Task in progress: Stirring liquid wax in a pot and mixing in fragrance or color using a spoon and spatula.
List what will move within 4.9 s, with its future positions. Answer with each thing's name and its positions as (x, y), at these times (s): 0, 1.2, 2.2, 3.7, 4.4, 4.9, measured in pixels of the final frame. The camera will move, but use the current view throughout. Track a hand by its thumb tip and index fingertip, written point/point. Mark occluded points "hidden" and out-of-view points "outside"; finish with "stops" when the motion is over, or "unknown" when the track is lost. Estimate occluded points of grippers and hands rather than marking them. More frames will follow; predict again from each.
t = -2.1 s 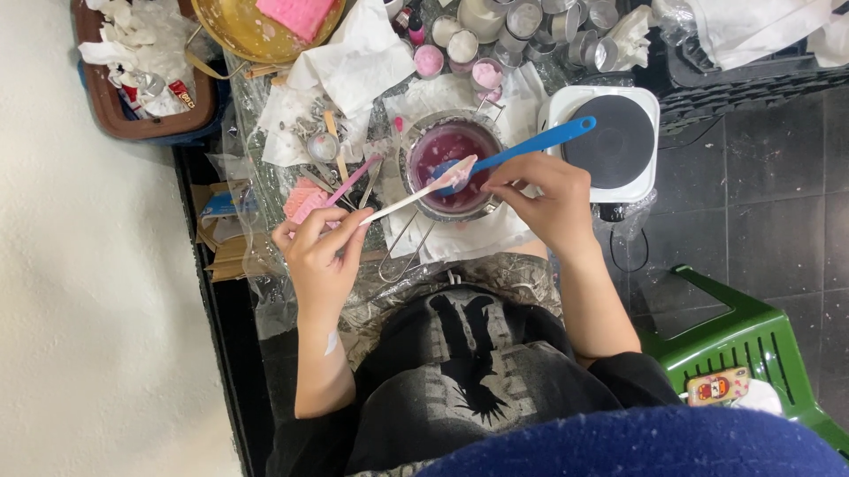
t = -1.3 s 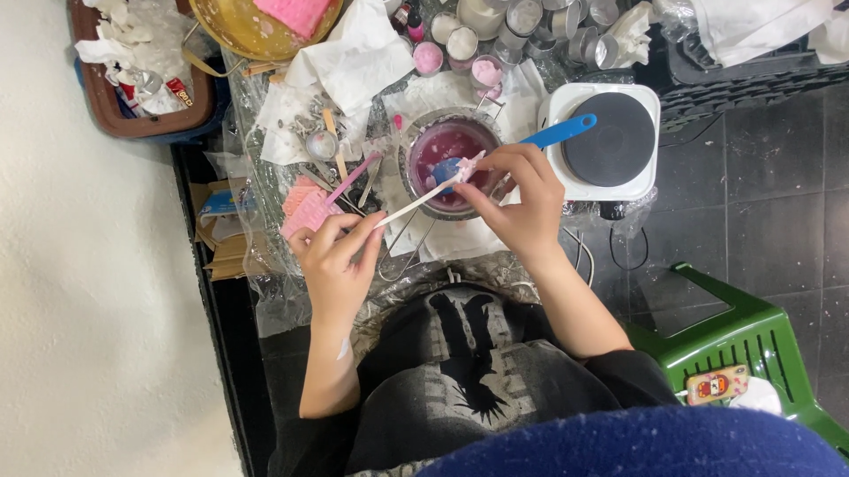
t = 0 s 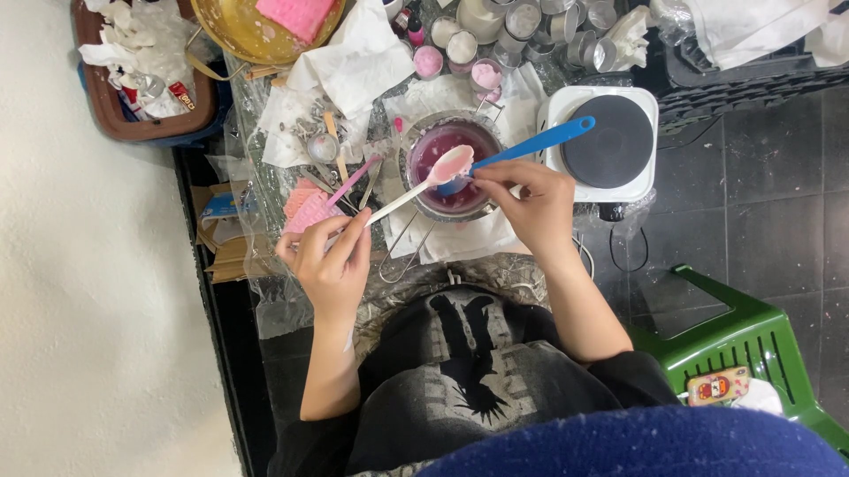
white plastic spoon: (418, 191) (421, 188) (430, 189) (430, 186) (424, 181) (436, 190)
left hand: (368, 221)/(366, 212) (372, 226)/(365, 214) (399, 233)/(396, 221) (399, 232)/(397, 218) (395, 231)/(394, 219) (411, 239)/(407, 227)
right hand: (485, 178)/(480, 168) (476, 178)/(475, 170) (481, 163)/(485, 160) (475, 151)/(477, 152) (470, 158)/(475, 147) (481, 146)/(477, 142)

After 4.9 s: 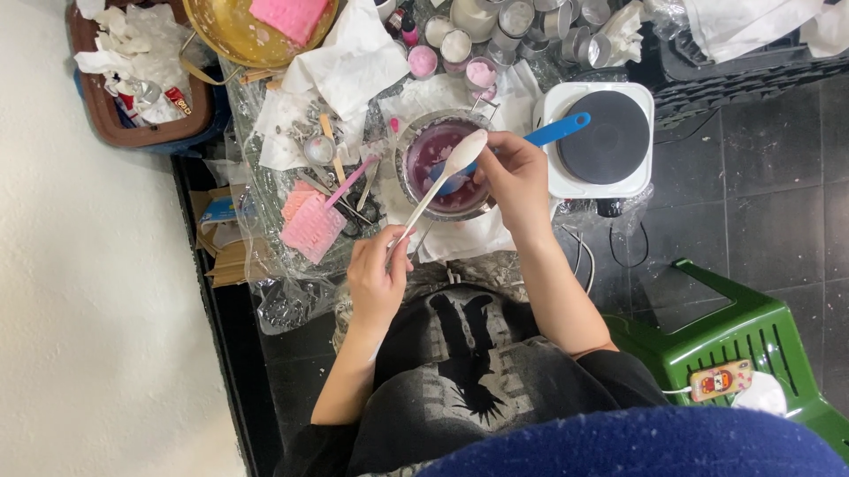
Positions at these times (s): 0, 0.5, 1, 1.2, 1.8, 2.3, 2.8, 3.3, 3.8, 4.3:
white plastic spoon: (432, 191) (426, 188) (421, 187) (421, 188) (418, 186) (409, 186) (407, 187) (418, 192) (422, 199) (426, 211)
left hand: (408, 241)/(404, 229) (400, 239)/(398, 226) (393, 238)/(396, 225) (393, 237)/(396, 226) (388, 236)/(392, 225) (380, 236)/(385, 224) (379, 235)/(381, 223) (386, 242)/(386, 229) (384, 242)/(382, 230) (384, 247)/(389, 236)
right hand: (477, 146)/(473, 142) (473, 151)/(475, 149) (467, 163)/(485, 162) (468, 167)/(479, 162) (471, 172)/(468, 161) (476, 175)/(475, 174) (465, 179)/(471, 170) (456, 174)/(458, 161) (481, 159)/(480, 128) (478, 202)/(460, 162)

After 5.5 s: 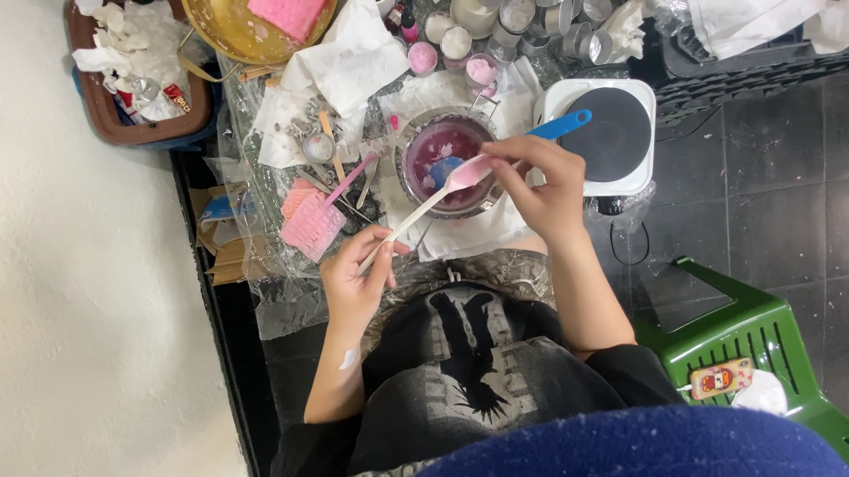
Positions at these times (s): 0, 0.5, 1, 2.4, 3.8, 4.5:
right hand: (494, 162)/(490, 142) (490, 154)/(497, 156) (492, 156)/(502, 143) (462, 170)/(472, 132) (458, 169)/(462, 141) (459, 166)/(464, 150)

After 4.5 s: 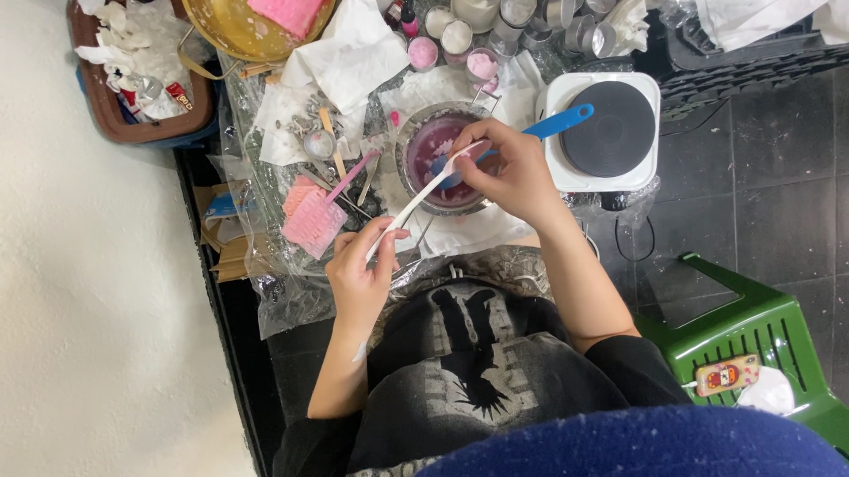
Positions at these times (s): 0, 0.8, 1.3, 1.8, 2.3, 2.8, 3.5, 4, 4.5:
right hand: (457, 163)/(461, 147) (484, 155)/(480, 147) (470, 168)/(488, 152) (486, 149)/(496, 134) (450, 162)/(468, 150) (473, 155)/(481, 148) (457, 168)/(474, 139) (473, 160)/(478, 143) (485, 162)/(479, 147)

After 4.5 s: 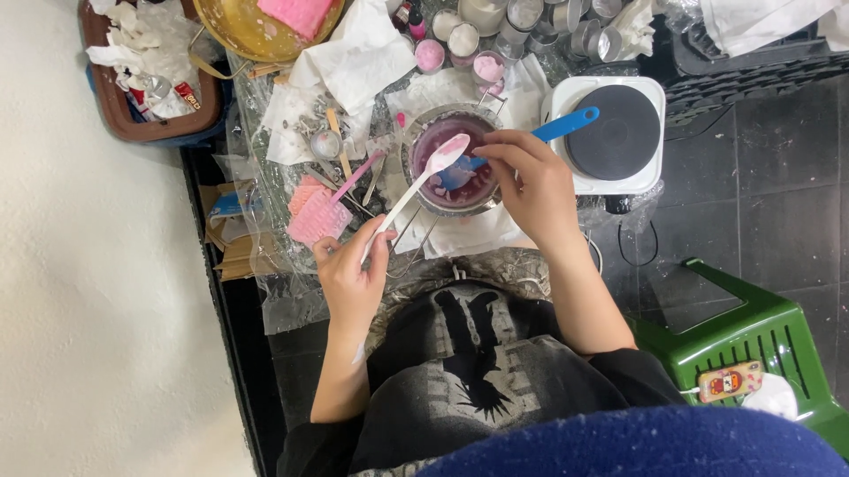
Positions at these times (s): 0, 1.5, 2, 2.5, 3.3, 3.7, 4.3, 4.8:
white plastic spoon: (414, 187) (410, 195) (418, 201) (422, 199) (405, 197) (414, 201) (423, 212) (427, 203)
left hand: (383, 233)/(381, 220) (376, 238)/(375, 225) (384, 240)/(383, 226) (386, 238)/(385, 225) (366, 235)/(368, 225) (371, 238)/(372, 229) (374, 246)/(377, 234) (380, 240)/(383, 228)
right hand: (490, 162)/(483, 147) (486, 167)/(493, 154) (473, 164)/(481, 153) (475, 167)/(481, 155) (482, 172)/(477, 158) (483, 174)/(475, 153) (485, 176)/(480, 168) (467, 184)/(468, 168)

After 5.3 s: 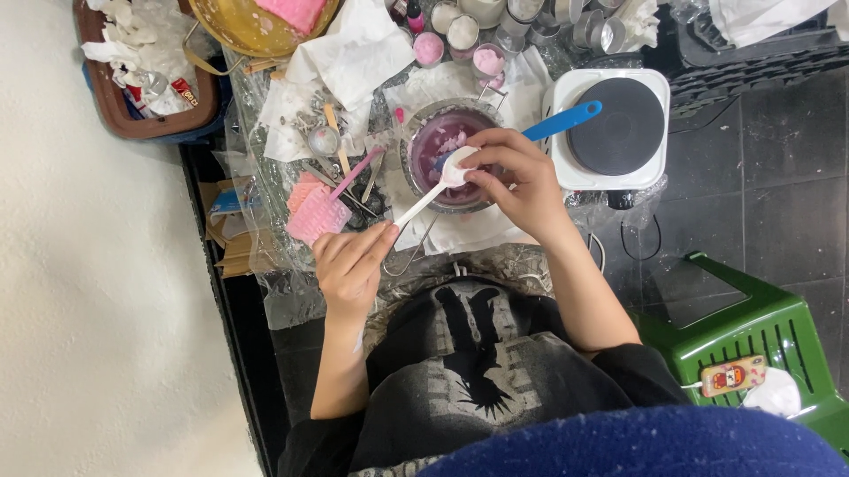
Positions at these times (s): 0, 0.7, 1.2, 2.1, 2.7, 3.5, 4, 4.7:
white plastic spoon: (428, 197) (438, 198) (436, 200) (417, 191) (408, 191) (419, 192) (409, 194) (344, 181)
left hand: (386, 238)/(393, 227) (405, 239)/(412, 224) (402, 241)/(405, 227) (383, 227)/(386, 216) (371, 222)/(378, 210) (376, 229)/(380, 215) (370, 231)/(374, 217) (317, 224)/(313, 207)
right hand: (471, 173)/(467, 161) (460, 173)/(472, 155) (477, 156)/(480, 145) (471, 180)/(469, 167) (459, 182)/(465, 173) (452, 176)/(455, 144) (473, 163)/(463, 146) (472, 178)/(478, 174)

